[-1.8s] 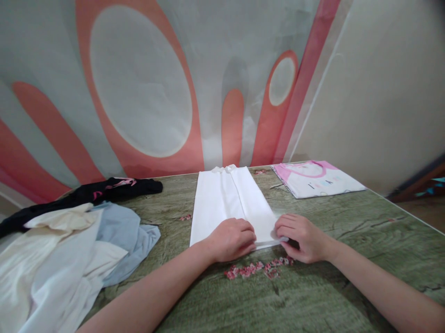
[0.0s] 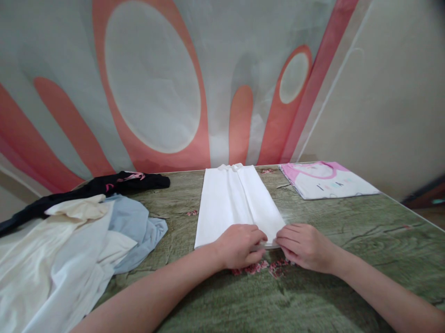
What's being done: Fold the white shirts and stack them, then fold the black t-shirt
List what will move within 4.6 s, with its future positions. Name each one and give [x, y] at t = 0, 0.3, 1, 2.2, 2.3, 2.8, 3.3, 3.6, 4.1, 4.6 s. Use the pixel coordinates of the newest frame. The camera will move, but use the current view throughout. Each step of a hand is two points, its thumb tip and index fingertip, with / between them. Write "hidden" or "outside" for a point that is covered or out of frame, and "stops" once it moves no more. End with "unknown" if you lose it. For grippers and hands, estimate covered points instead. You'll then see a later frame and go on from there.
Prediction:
white shirt: [236, 203] [236, 203] [236, 203] [236, 203] [236, 203] [236, 203] [235, 204] [234, 205] [237, 213] [236, 215]
left hand: [263, 253]/[267, 245] [259, 243]/[263, 242] [259, 255]/[262, 254] [262, 245]/[262, 244] [263, 244]/[261, 244] [261, 251]/[260, 250] [267, 266]/[256, 259] [267, 270]/[256, 262] [218, 239]/[220, 235] [205, 249]/[205, 246]
right hand: [284, 246]/[280, 248] [285, 247]/[280, 249] [286, 248]/[281, 251] [287, 246]/[279, 247] [288, 247]/[279, 247] [290, 250]/[284, 252] [265, 225]/[262, 227] [229, 187]/[223, 186] [228, 193]/[222, 194] [227, 196]/[221, 193]

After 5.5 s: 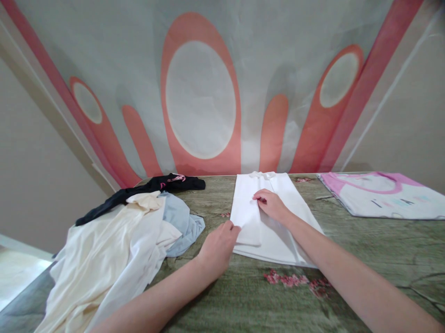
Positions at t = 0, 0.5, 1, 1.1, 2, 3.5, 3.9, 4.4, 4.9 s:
left hand: [226, 246]/[240, 237] [222, 247]/[236, 234] [238, 242]/[241, 240] [238, 238]/[240, 235] [226, 249]/[237, 238] [238, 254]/[239, 254] [229, 253]/[238, 253] [229, 253]/[237, 254] [229, 255]/[237, 257]
right hand: [261, 202]/[253, 201] [261, 204]/[255, 202] [260, 203]/[253, 202] [259, 203]/[252, 203] [259, 210]/[251, 209] [265, 209]/[257, 210] [270, 201]/[263, 197] [291, 244]/[282, 231] [291, 263]/[287, 265]

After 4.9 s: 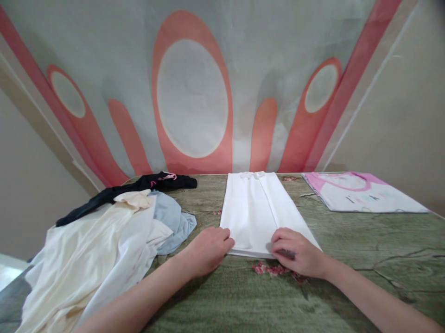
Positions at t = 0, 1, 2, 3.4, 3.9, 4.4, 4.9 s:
white shirt: [259, 209] [257, 208] [259, 216] [258, 220] [257, 217] [257, 219] [259, 223]
left hand: [220, 250]/[227, 251] [227, 255]/[234, 252] [223, 277]/[234, 277] [238, 231]/[242, 218] [240, 240]/[245, 222] [259, 288]/[265, 252] [242, 253]/[247, 229]
right hand: [277, 254]/[273, 256] [288, 243]/[278, 237] [313, 264]/[305, 264] [251, 241]/[244, 231] [256, 233]/[249, 230] [265, 235]/[248, 226] [283, 219]/[274, 204]

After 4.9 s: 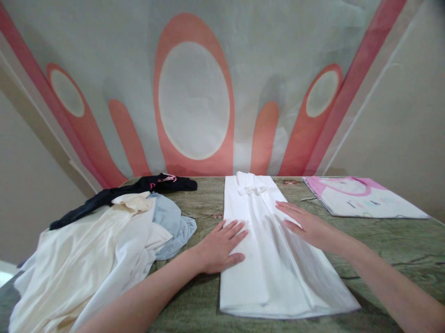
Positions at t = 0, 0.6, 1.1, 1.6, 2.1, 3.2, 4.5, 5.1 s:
white shirt: [261, 228] [264, 226] [264, 228] [264, 228] [262, 218] [263, 212] [260, 212] [259, 213]
left hand: [244, 259]/[249, 233] [270, 297]/[273, 256] [233, 265]/[243, 250] [232, 258]/[239, 240] [245, 232]/[244, 211] [256, 257]/[251, 259] [228, 263]/[242, 243] [234, 250]/[239, 249]
right hand: [286, 224]/[276, 208] [283, 259]/[274, 231] [313, 243]/[301, 239] [300, 250]/[287, 226] [282, 227]/[275, 210] [297, 255]/[290, 254] [319, 262]/[299, 249] [319, 249]/[296, 245]

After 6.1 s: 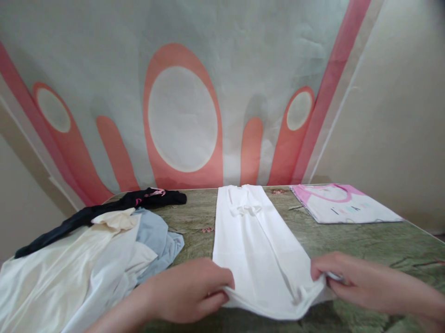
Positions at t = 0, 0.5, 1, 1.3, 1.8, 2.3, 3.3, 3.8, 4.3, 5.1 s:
white shirt: [254, 239] [250, 223] [252, 222] [252, 222] [248, 223] [251, 222] [246, 222] [246, 221] [246, 220] [244, 223]
left hand: [221, 299]/[228, 305] [225, 218]/[226, 215] [222, 219]/[223, 207] [213, 217]/[214, 203] [215, 221]/[215, 206] [245, 258]/[249, 236] [231, 234]/[231, 229] [244, 248]/[242, 249] [240, 238]/[240, 238] [227, 235]/[216, 221]
right hand: [332, 275]/[315, 274] [277, 213]/[272, 207] [278, 213]/[273, 206] [278, 213]/[274, 207] [258, 243]/[249, 223] [273, 218]/[265, 209] [260, 241]/[253, 239] [261, 240]/[255, 238] [262, 242]/[258, 243] [268, 213]/[274, 208]

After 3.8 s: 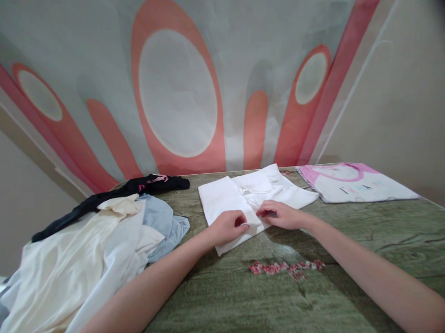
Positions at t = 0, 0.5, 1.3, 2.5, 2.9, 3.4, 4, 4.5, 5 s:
white shirt: [249, 203] [250, 202] [247, 205] [253, 203] [254, 201] [258, 191] [266, 219] [268, 216] [270, 218]
left hand: [248, 228]/[246, 229] [243, 219]/[243, 219] [231, 217]/[219, 204] [223, 207]/[220, 189] [232, 211]/[227, 188] [231, 184]/[228, 172] [223, 271]/[248, 273] [299, 263]/[309, 253] [253, 261]/[263, 255]
right hand: [265, 220]/[258, 219] [266, 222]/[261, 223] [272, 194]/[278, 190] [273, 210]/[269, 197] [275, 205]/[273, 201] [279, 184]/[277, 183] [355, 291]/[330, 274] [321, 218]/[316, 216] [316, 225]/[309, 223]

